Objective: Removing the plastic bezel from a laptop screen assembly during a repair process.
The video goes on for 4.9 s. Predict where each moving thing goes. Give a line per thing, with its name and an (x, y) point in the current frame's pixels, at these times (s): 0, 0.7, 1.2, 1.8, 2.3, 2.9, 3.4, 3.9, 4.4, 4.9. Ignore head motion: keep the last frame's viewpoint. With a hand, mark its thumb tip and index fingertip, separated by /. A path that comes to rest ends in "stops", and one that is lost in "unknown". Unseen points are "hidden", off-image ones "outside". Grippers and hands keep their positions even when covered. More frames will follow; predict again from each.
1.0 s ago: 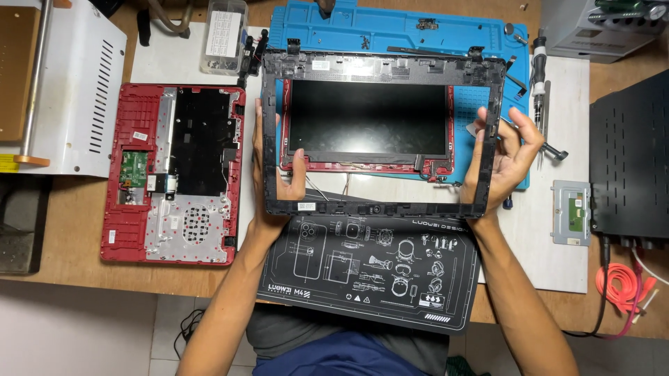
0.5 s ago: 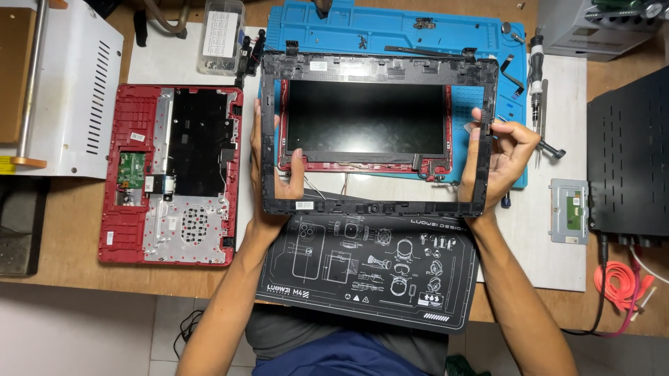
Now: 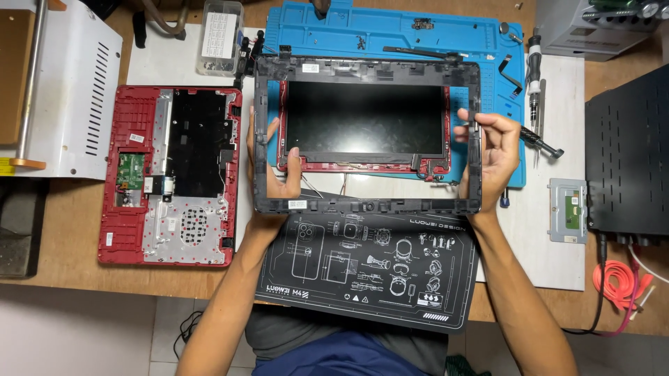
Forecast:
black plastic laptop screen bezel: (367, 136) (347, 147) (347, 152) (347, 153) (344, 152) (341, 147) (340, 145) (334, 146) stops
left hand: (296, 149)/(276, 119) (262, 173)/(244, 130) (256, 169)/(234, 129) (258, 170)/(236, 131) (252, 161)/(230, 125) (245, 148)/(225, 117) (246, 145)/(230, 117) (243, 147)/(226, 118) stops
right hand: (475, 127)/(481, 120) (462, 132)/(466, 113) (456, 139)/(449, 118) (451, 140)/(449, 119) (455, 137)/(444, 120) (445, 142)/(449, 106) (445, 139)/(448, 124) (437, 143)/(442, 130) (434, 144)/(439, 133) (437, 143)/(447, 137)

